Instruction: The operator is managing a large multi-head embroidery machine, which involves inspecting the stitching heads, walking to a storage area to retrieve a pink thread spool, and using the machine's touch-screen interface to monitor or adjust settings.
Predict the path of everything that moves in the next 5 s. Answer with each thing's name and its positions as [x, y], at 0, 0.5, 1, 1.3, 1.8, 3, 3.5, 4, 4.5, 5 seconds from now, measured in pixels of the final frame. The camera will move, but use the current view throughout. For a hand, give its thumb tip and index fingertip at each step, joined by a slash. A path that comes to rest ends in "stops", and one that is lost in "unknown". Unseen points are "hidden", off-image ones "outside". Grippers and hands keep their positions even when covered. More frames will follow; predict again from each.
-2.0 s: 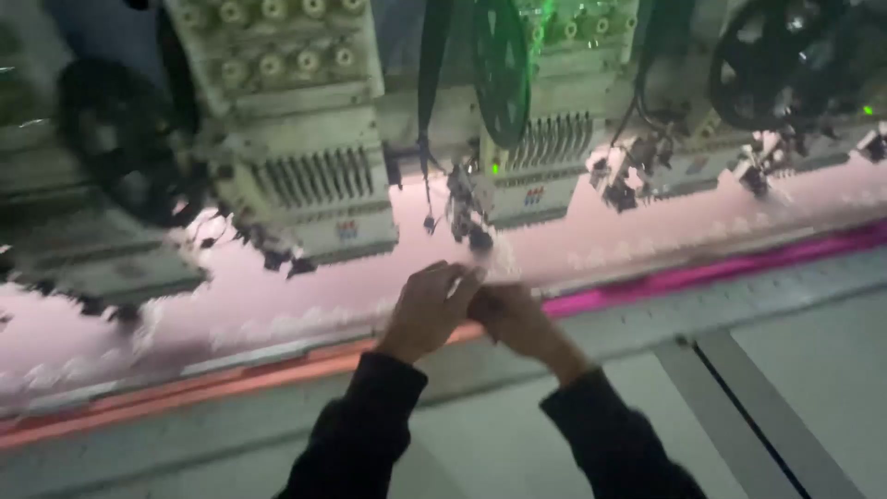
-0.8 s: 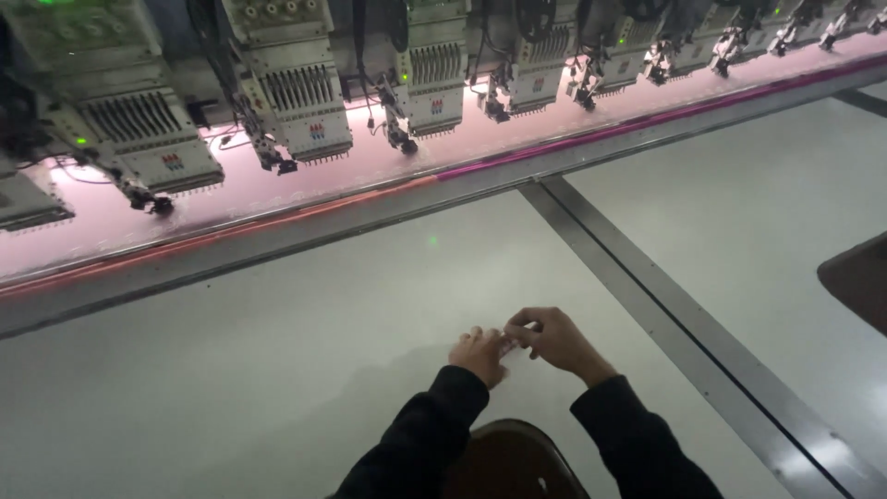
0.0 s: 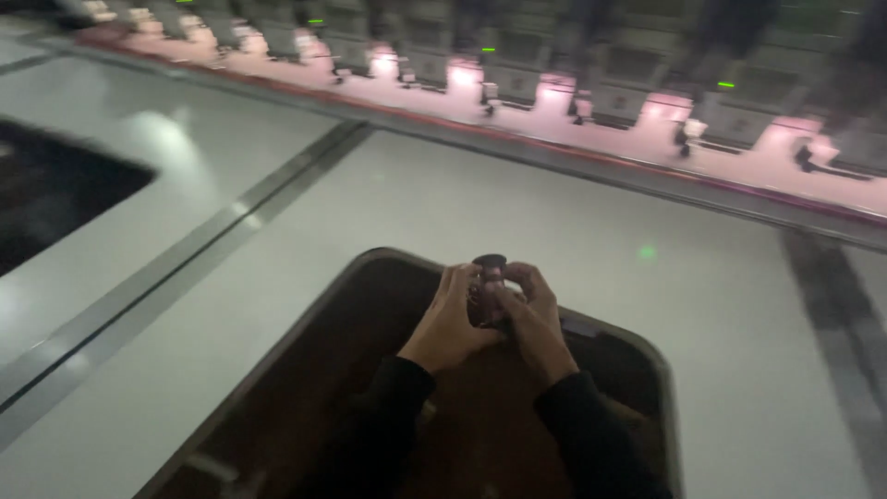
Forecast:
black spool with pink thread: [488, 290] [85, 394] outside outside hidden outside outside outside hidden hidden
left hand: [511, 334]/[482, 275] [123, 432]/[54, 368] outside outside outside outside outside outside outside outside
right hand: [492, 283]/[501, 267] [99, 383]/[136, 345] outside outside unknown

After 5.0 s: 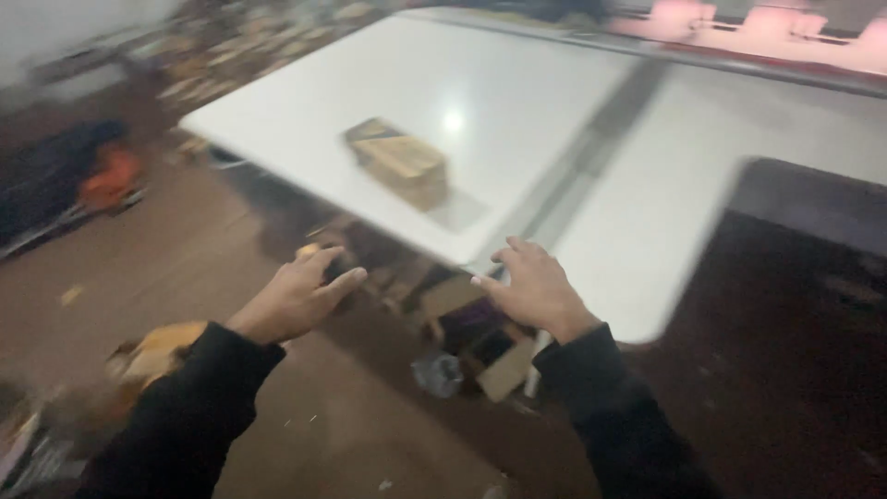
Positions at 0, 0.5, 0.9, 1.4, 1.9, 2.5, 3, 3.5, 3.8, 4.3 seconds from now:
left hand: [370, 269]/[348, 249] [735, 297]/[701, 241] outside outside unknown
right hand: [477, 278]/[494, 260] [871, 382]/outside outside outside unknown

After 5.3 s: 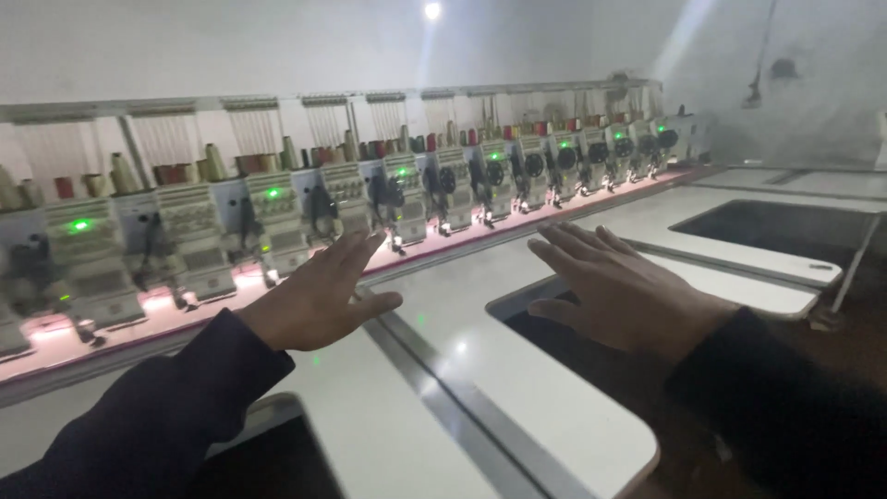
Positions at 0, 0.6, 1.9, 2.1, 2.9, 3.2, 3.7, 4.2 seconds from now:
left hand: [396, 300]/[381, 232] [410, 288]/[399, 227] [522, 217]/[511, 181] [528, 215]/[513, 182] [570, 204]/[553, 182] [591, 192]/[573, 171] [618, 184]/[598, 166] [650, 181]/[631, 166]
right hand: [532, 311]/[530, 239] [551, 305]/[546, 236] [612, 235]/[613, 194] [617, 230]/[614, 192] [640, 209]/[635, 185] [655, 194]/[652, 175] [680, 186]/[674, 171] [705, 185]/[697, 172]

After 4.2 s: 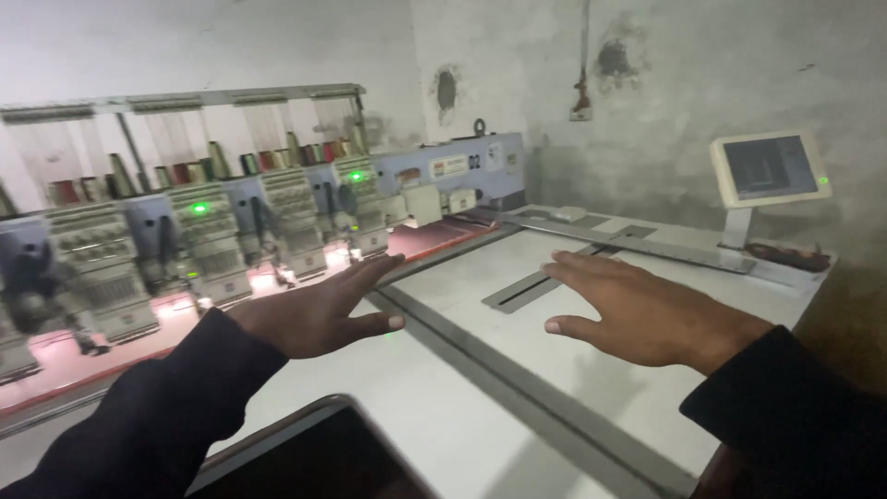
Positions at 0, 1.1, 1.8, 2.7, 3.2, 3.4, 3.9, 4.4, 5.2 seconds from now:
left hand: [407, 318]/[404, 260] [608, 300]/[577, 256] [701, 265]/[676, 225] [702, 249]/[648, 224] [713, 301]/[664, 282] [695, 305]/[642, 289] [662, 327]/[605, 307] [681, 386]/[615, 362] outside
right hand: [547, 319]/[548, 270] [702, 301]/[679, 279] [797, 284]/[772, 260] [758, 258]/[734, 243] [745, 295]/[724, 283] [725, 292]/[702, 280] [691, 288]/[667, 280] [695, 324]/[667, 316] [687, 412]/[645, 399]

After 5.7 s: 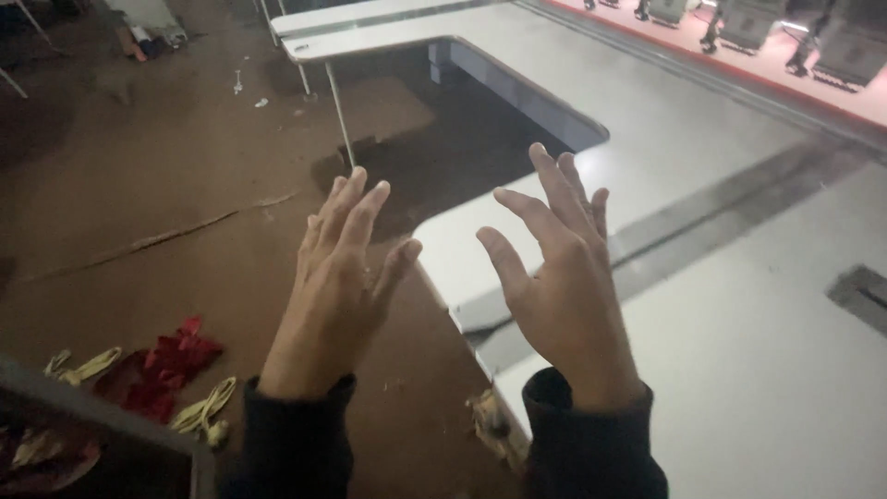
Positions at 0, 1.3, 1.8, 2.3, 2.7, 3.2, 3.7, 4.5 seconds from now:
left hand: [414, 245]/[384, 186] outside outside outside outside outside outside outside
right hand: [486, 235]/[490, 203] outside outside outside outside outside outside outside

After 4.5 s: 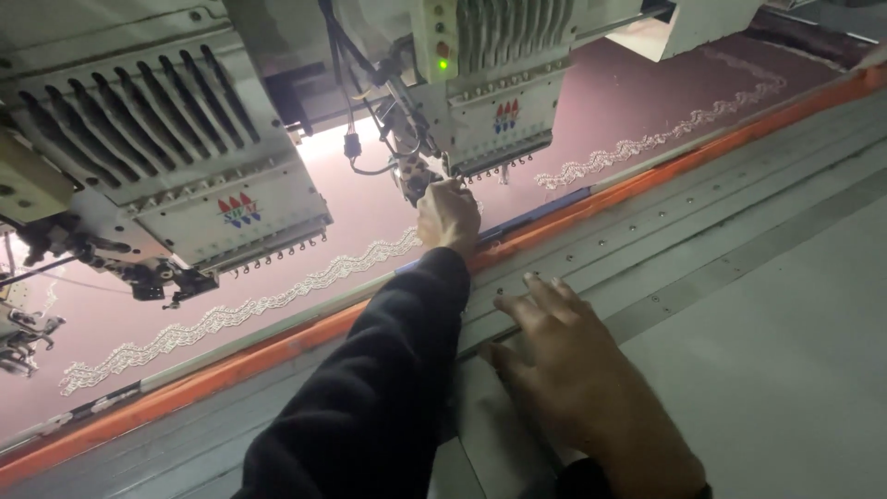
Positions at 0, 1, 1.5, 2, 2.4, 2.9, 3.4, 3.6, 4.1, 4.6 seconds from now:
left hand: [454, 195]/[464, 183] [476, 210]/[482, 213] [452, 210]/[445, 212] [476, 165]/[459, 176] [478, 170]/[476, 157] [485, 186]/[482, 191] [465, 216]/[478, 207] [465, 205]/[484, 206] [468, 175]/[460, 209] [245, 271]/[258, 300]
right hand: [482, 348]/[496, 298] [471, 359]/[490, 305] [472, 355]/[490, 301] [475, 357]/[485, 304] [464, 345]/[482, 299] [483, 352]/[481, 305] [473, 354]/[485, 306] [470, 357]/[490, 308] [460, 337]/[472, 287] [415, 346]/[416, 272]

